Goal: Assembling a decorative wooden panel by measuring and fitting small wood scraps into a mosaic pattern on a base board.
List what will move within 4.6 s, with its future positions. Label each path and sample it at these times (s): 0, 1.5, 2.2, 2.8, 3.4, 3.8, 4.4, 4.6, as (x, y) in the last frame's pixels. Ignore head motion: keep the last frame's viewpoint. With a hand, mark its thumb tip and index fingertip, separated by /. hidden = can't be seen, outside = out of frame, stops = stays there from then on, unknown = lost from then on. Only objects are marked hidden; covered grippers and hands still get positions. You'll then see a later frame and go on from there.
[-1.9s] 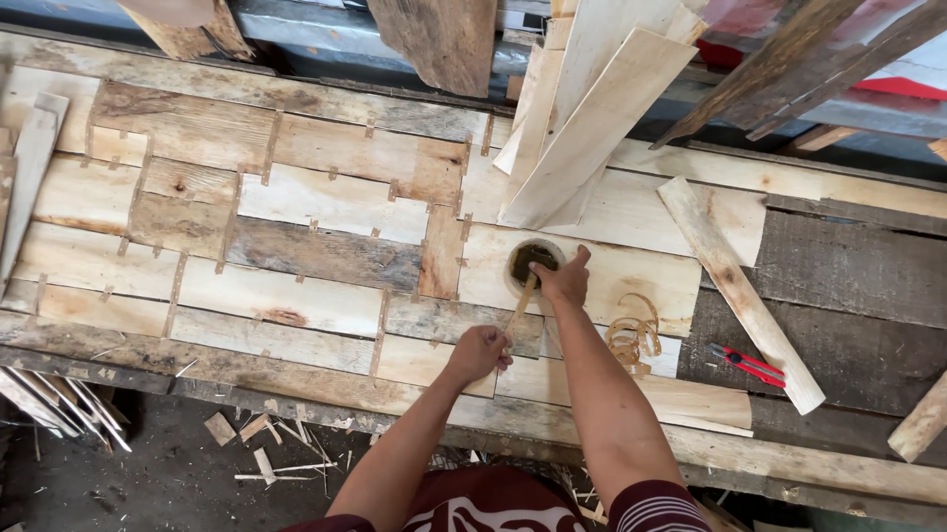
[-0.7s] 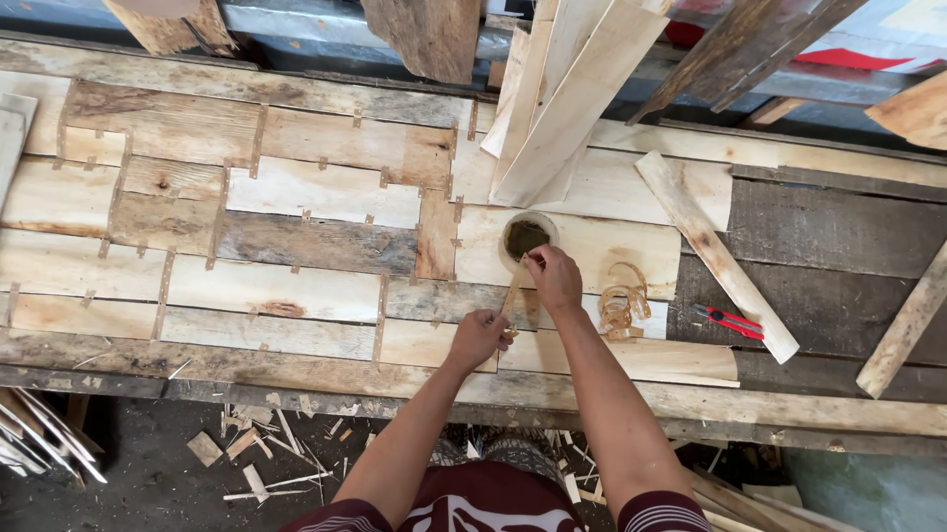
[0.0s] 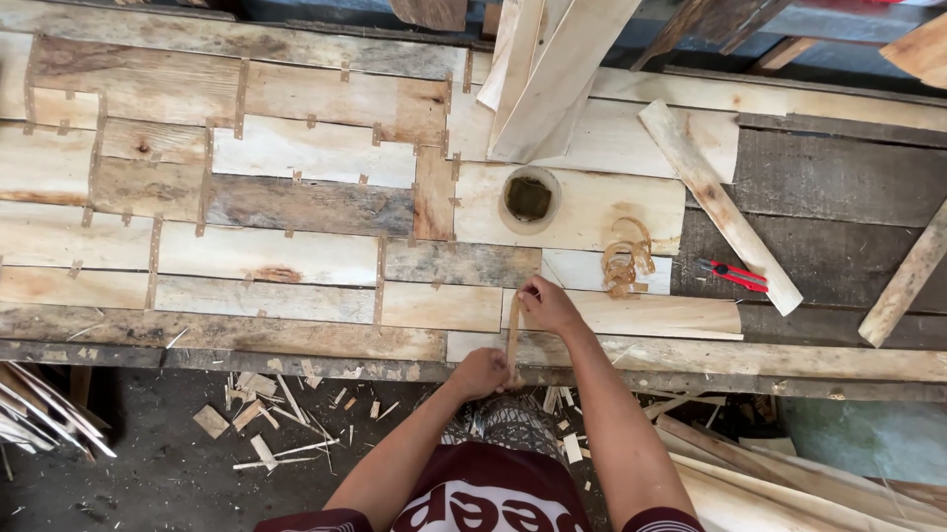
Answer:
long strip of brown paper tape: (513, 331) (512, 330) (513, 333) (508, 324) (505, 308) stops
left hand: (506, 371)/(506, 373) (490, 330)/(505, 295) (499, 316)/(502, 283) (501, 317)/(502, 286) stops
right hand: (519, 295)/(523, 294) (527, 308)/(532, 306) (532, 316)/(534, 312) (520, 301)/(524, 296) (506, 275)/(511, 275) (505, 271)/(512, 273) (504, 272)/(514, 272) (504, 270)/(519, 268)

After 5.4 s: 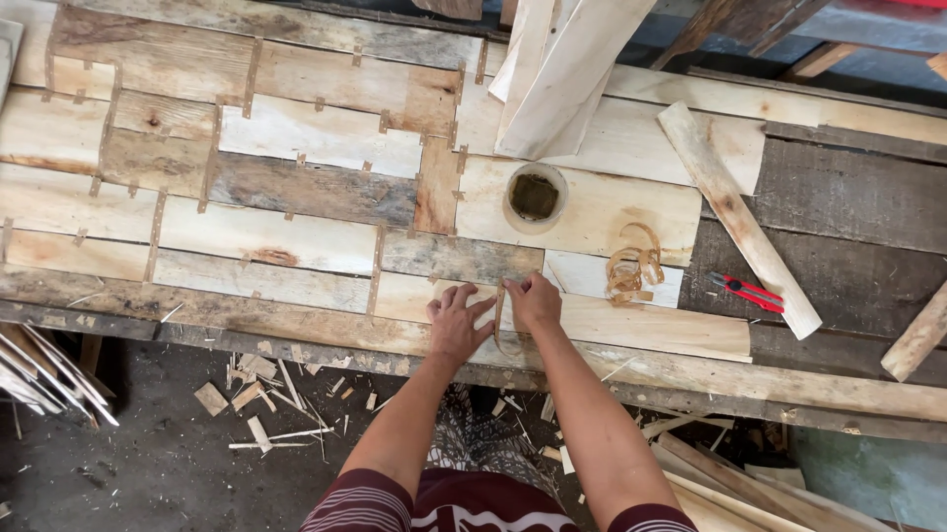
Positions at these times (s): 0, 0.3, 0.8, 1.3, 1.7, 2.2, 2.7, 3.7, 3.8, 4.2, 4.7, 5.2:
left hand: (494, 326)/(495, 299) (492, 328)/(492, 301) (493, 327)/(491, 299) (492, 334)/(489, 307) (503, 351)/(503, 344) (504, 356)/(501, 351) (502, 357)/(499, 349) (499, 367)/(499, 360) stops
right hand: (503, 282)/(524, 294) (498, 284)/(523, 295) (499, 287)/(524, 295) (498, 291)/(525, 296) (499, 291)/(525, 296) (501, 289)/(527, 296) (499, 292)/(529, 294) (496, 314)/(526, 298) (498, 317)/(525, 300) (497, 324)/(522, 306) (496, 333)/(517, 311) (499, 328)/(519, 313)

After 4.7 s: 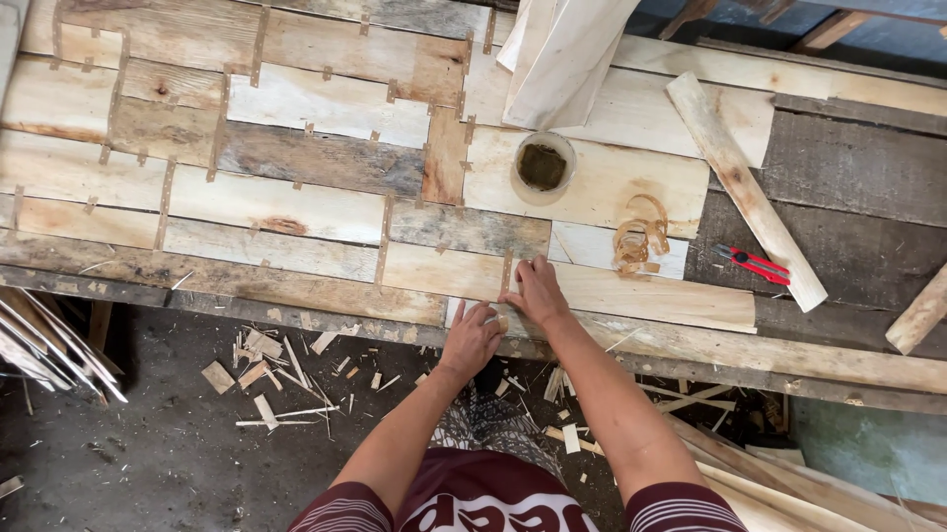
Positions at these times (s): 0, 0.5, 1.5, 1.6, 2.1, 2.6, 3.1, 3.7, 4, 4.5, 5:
short piece of brown paper tape: hidden hidden hidden hidden hidden (505, 335) (478, 288) (477, 279) (480, 276) (482, 276) (491, 266)
left hand: (499, 336)/(500, 329) (498, 336)/(497, 329) (501, 331)/(502, 336) (501, 326)/(497, 332) (510, 337)/(505, 335) (512, 350)/(509, 339) (477, 283)/(473, 283) (475, 278)/(472, 281) (475, 276)/(472, 281) (480, 275)/(474, 282) (489, 264)/(488, 268)
right hand: (499, 300)/(520, 279) (502, 296)/(522, 281) (502, 296)/(516, 282) (500, 299)/(516, 284) (495, 310)/(514, 279) (506, 293)/(517, 282) (500, 305)/(519, 289) (502, 276)/(531, 278) (504, 265)/(537, 273) (505, 256)/(535, 275) (528, 258)/(543, 266)

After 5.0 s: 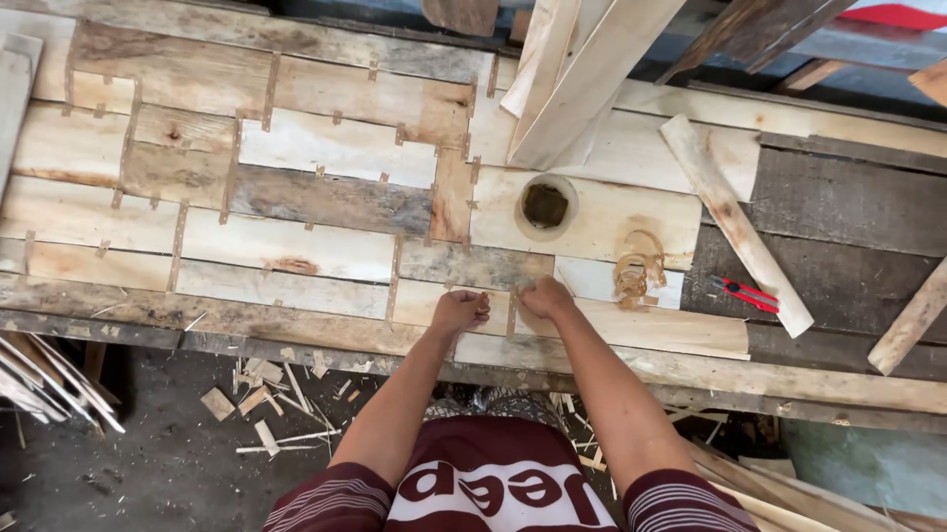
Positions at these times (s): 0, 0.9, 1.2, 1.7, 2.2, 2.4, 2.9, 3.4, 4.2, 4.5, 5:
short piece of brown paper tape: (487, 300) (447, 299) (447, 300) (457, 301) (514, 279) (532, 268) (547, 231) (541, 220) stops
left hand: (485, 299)/(485, 302) (445, 307)/(441, 309) (445, 307)/(440, 309) (452, 303)/(453, 302) (509, 282)/(504, 279) (528, 275)/(523, 273) (533, 235)/(536, 231) (530, 220)/(528, 219) (526, 219)/(524, 220) stops
right hand: (523, 290)/(537, 297) (460, 348)/(465, 342) (465, 332)/(469, 329) (490, 321)/(487, 310) (519, 281)/(519, 272) (543, 262)/(542, 261) (569, 229)/(579, 211) (541, 228)/(557, 210) (536, 225)/(556, 213) stops

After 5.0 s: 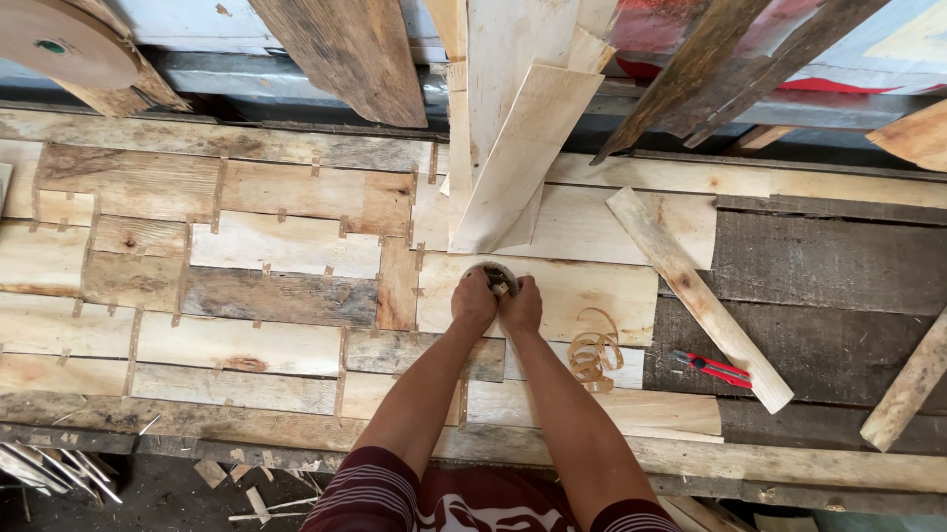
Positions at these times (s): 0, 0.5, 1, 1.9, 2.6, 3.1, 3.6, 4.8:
short piece of brown paper tape: (499, 287) (489, 297) (467, 319) (442, 361) (431, 401) (425, 424) (409, 423) (406, 410)
left hand: (490, 290)/(482, 281) (482, 307)/(471, 299) (464, 326)/(465, 321) (423, 360)/(428, 355) (377, 437)/(396, 411) (388, 436)/(400, 412) (381, 449)/(400, 434) (379, 450)/(397, 436)
right hand: (498, 287)/(516, 284) (495, 281)/(516, 283) (500, 274)/(518, 278) (451, 369)/(457, 367) (434, 402)/(438, 403) (422, 414)/(425, 411) (414, 422)/(418, 420) (408, 417)/(414, 404)

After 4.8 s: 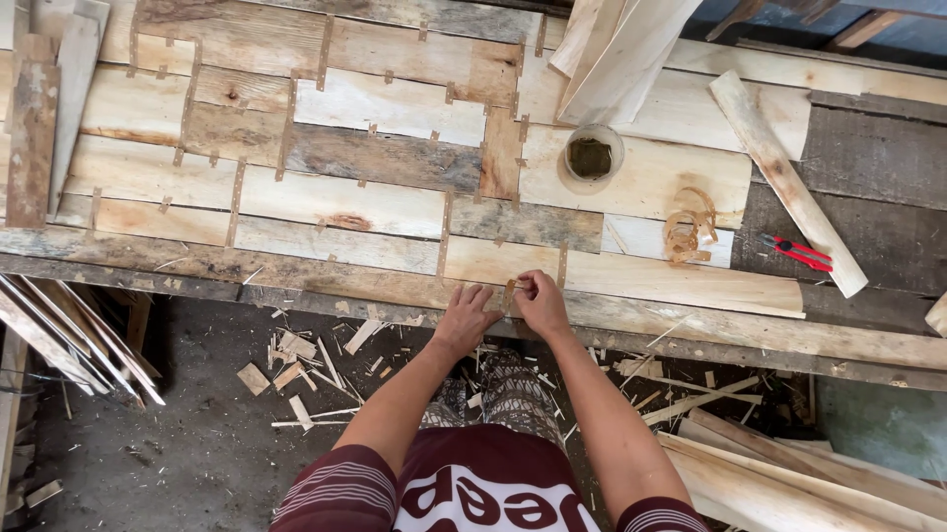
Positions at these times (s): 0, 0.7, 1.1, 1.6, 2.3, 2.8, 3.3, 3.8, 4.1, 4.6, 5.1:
left hand: (484, 322)/(500, 312) (484, 323)/(501, 303) (483, 324)/(502, 302) (486, 322)/(502, 302) (486, 321)/(502, 301) (490, 319)/(496, 304) (491, 319)/(494, 304) (492, 321)/(495, 303) (491, 324)/(496, 288) stops
right hand: (516, 290)/(521, 280) (510, 279)/(514, 276) (509, 277)/(514, 274) (510, 286)/(525, 282) (501, 289)/(524, 283) (504, 305)/(526, 286) (507, 312)/(523, 290) (505, 295)/(525, 290) (502, 296)/(524, 292) (501, 290)/(527, 296) (504, 301)/(526, 289)

